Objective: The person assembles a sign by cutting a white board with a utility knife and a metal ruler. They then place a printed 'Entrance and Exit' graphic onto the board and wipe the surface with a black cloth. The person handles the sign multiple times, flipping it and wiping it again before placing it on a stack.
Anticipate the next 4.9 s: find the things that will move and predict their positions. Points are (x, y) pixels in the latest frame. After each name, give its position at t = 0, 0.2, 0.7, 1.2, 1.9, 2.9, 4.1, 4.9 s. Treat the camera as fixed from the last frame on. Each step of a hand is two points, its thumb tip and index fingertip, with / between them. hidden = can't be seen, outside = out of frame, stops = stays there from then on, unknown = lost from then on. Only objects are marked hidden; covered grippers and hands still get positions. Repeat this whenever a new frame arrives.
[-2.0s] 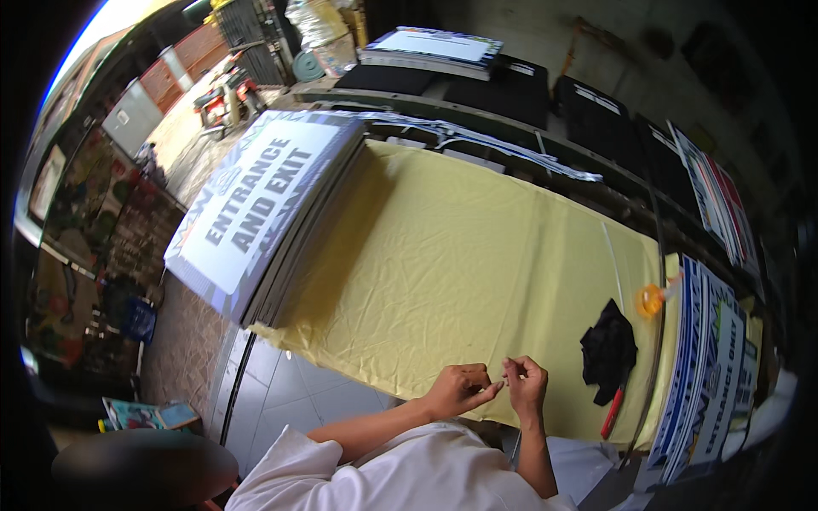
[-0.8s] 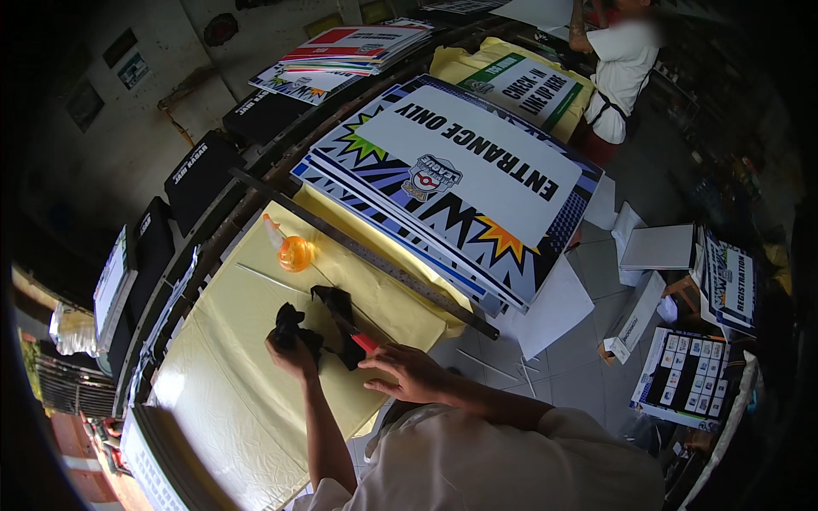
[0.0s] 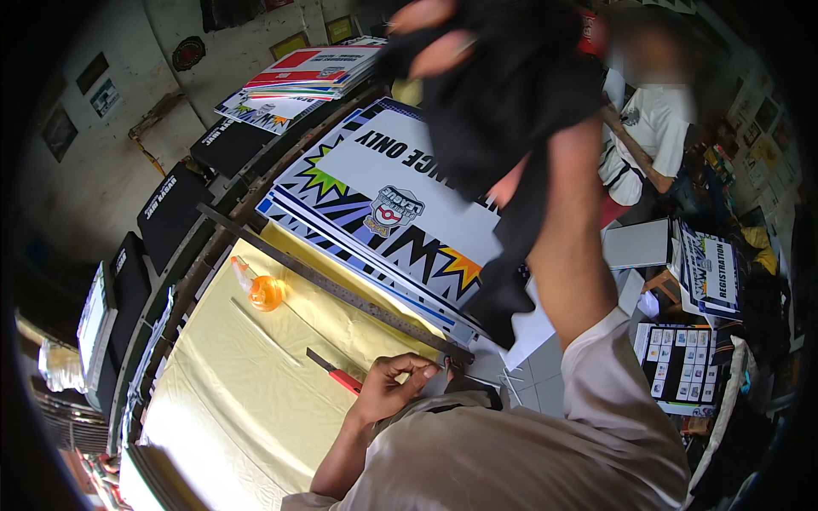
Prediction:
black cloth: (505, 96) (595, 73) (484, 210) (411, 181) (376, 132) (399, 237) (513, 220) (449, 172)
left hand: (436, 378)/(434, 368) (434, 350)/(434, 352) (495, 276)/(450, 246) (511, 286)/(452, 253) (516, 285)/(462, 255) (508, 288)/(435, 262) (490, 292)/(453, 257) (515, 284)/(458, 252)
right hand: (570, 15)/outside (606, 26)/(582, 6) (487, 266)/(475, 240) (428, 207)/(415, 183) (375, 144)/(370, 130) (434, 282)/(405, 267) (503, 237)/(488, 207) (462, 181)/(457, 166)

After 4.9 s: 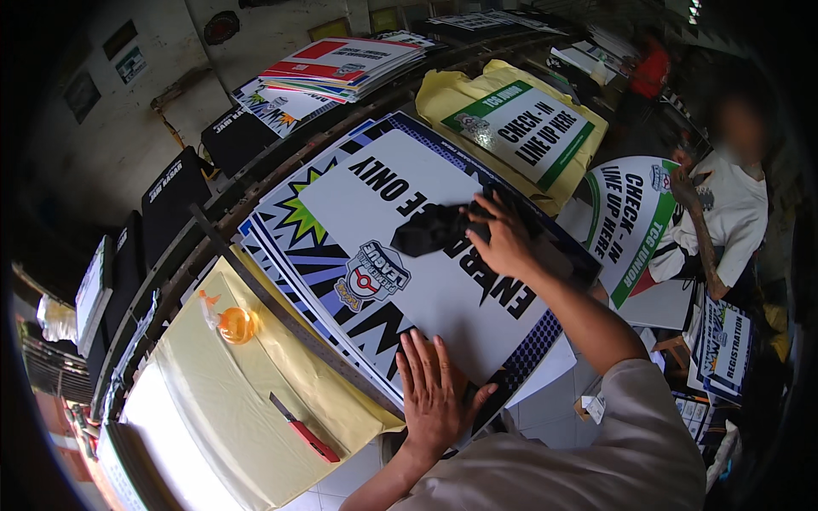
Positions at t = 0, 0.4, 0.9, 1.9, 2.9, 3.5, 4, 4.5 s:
black cloth: (444, 229) (366, 145) (352, 293) (522, 407) (553, 351) (617, 283) (566, 241) (537, 228)
left hand: (494, 387)/(433, 339) (500, 389)/(449, 342) (488, 384)/(434, 337) (490, 394)/(493, 361) (452, 398)/(456, 391) (462, 396)/(462, 368) (488, 400)/(461, 347) (482, 400)/(461, 346)
right hand: (462, 236)/(460, 215) (351, 148)/(353, 136) (371, 307)/(351, 291) (533, 388)/(524, 395) (575, 332)/(559, 327) (608, 274)/(610, 271) (549, 235)/(558, 224) (530, 224)/(541, 210)

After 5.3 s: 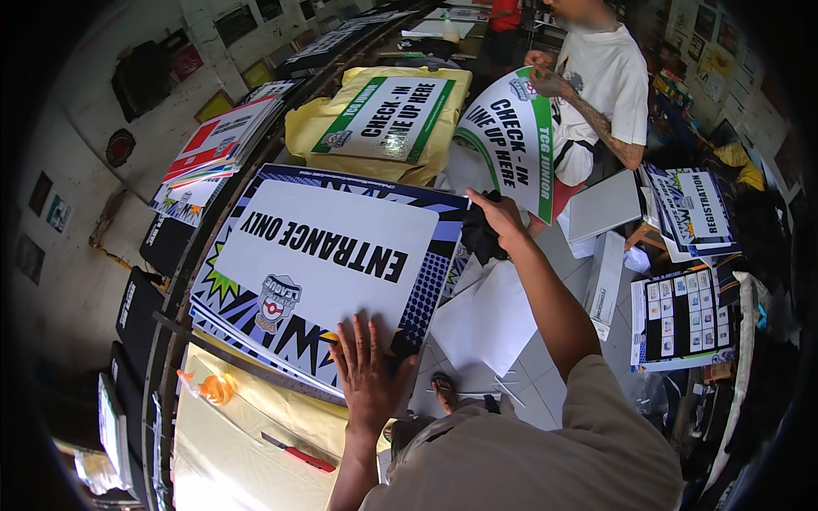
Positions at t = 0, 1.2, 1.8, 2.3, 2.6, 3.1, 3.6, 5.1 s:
black cloth: (482, 230) (498, 181) (518, 221) (500, 322) (434, 353) (427, 407) (476, 346) (499, 247)
'Entrance Only' sign board with white back: (326, 262) (310, 250) (318, 271) (189, 377) (165, 446) (172, 414) (224, 326) (326, 266)
left hand: (415, 361)/(367, 322) (284, 373)/(258, 368) (303, 388)/(306, 368) (248, 510)/(243, 491) outside outside/(246, 508) (263, 455)/(260, 438) (297, 367)/(319, 349)
right hand: (470, 193)/(481, 202) (479, 129)/(476, 134) (517, 169)/(508, 170) (497, 262)/(483, 257) (432, 291)/(415, 300) (407, 367)/(410, 344) (471, 292)/(477, 289) (479, 223)/(497, 204)

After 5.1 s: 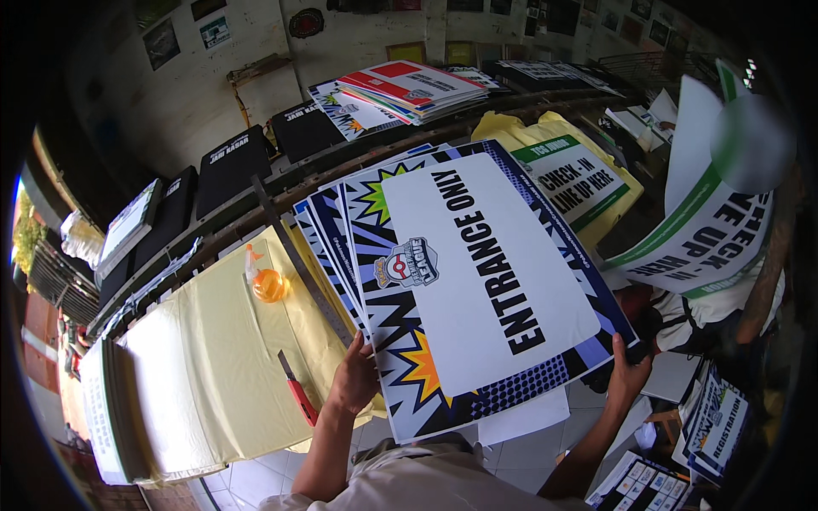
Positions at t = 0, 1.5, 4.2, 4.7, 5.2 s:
black cloth: (616, 368) (615, 392) outside (257, 506) (251, 506)
'Entrance Only' sign board with white back: (476, 268) (455, 269) (111, 446) (177, 411) (212, 410)
left hand: (361, 331)/(393, 333) (608, 385)/(631, 333) unknown
right hand: (619, 335)/(639, 329) (641, 357)/(632, 347) outside/(239, 500) (255, 478)/(261, 482) (244, 475)/(256, 481)

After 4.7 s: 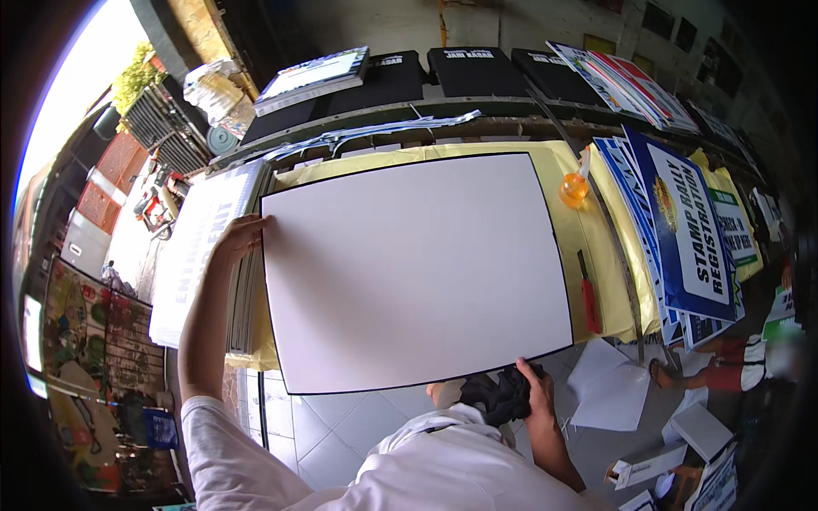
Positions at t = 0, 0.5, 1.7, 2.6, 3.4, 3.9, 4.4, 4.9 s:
black cloth: (498, 395) (496, 394) (502, 307) (442, 278) (402, 234) (514, 280) (507, 246) (498, 247)
'Entrance Only' sign board with white back: (419, 268) (418, 280) (405, 289) (411, 284) (411, 284) (413, 294) (411, 273) (420, 267)
left hand: (264, 217)/(266, 219) (307, 231)/(301, 236) (332, 252)/(326, 233) unknown
right hand: (521, 359)/(515, 365) (509, 355)/(506, 364) (473, 308)/(501, 293) (410, 285)/(437, 276) (377, 242)/(394, 216) (495, 262)/(528, 255) (487, 232)/(515, 222) (475, 239)/(499, 221)

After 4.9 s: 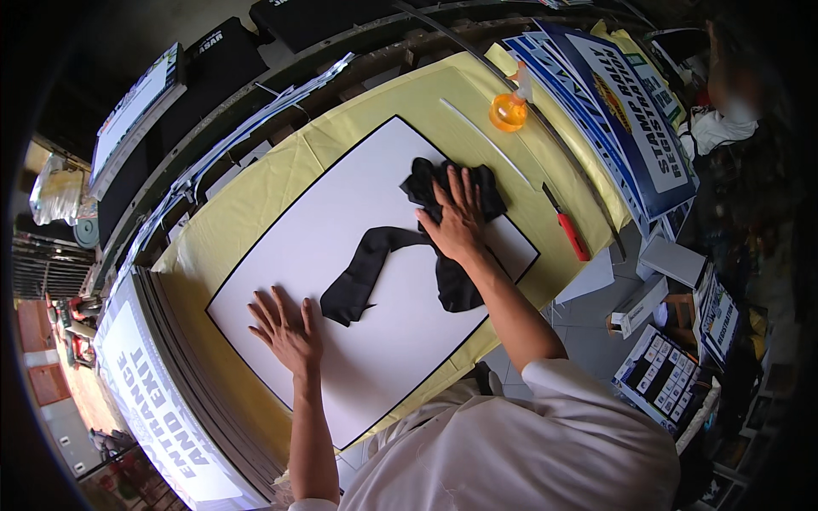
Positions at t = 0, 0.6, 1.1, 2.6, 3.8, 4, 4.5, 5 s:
black cloth: (447, 211) (348, 319) (314, 262) (322, 408) (326, 367) (355, 355) (387, 190) (262, 338)
'Entrance Only' sign board with white back: (371, 275) (357, 282) (357, 282) (357, 282) (357, 282) (357, 282) (341, 289) (345, 281)
left hand: (306, 302)/(272, 289) (279, 320)/(250, 301) (303, 328)/(248, 302) (473, 355)/(431, 337) (368, 411)/(326, 437) (380, 405)/(335, 428) (415, 392)/(355, 399) (418, 389)/(364, 393)
right hand: (417, 214)/(433, 179) (344, 352)/(331, 317) (283, 276)/(280, 242) (353, 437)/(317, 436) (341, 409)/(314, 392) (361, 392)/(336, 376) (347, 192)/(360, 157) (265, 365)/(238, 339)

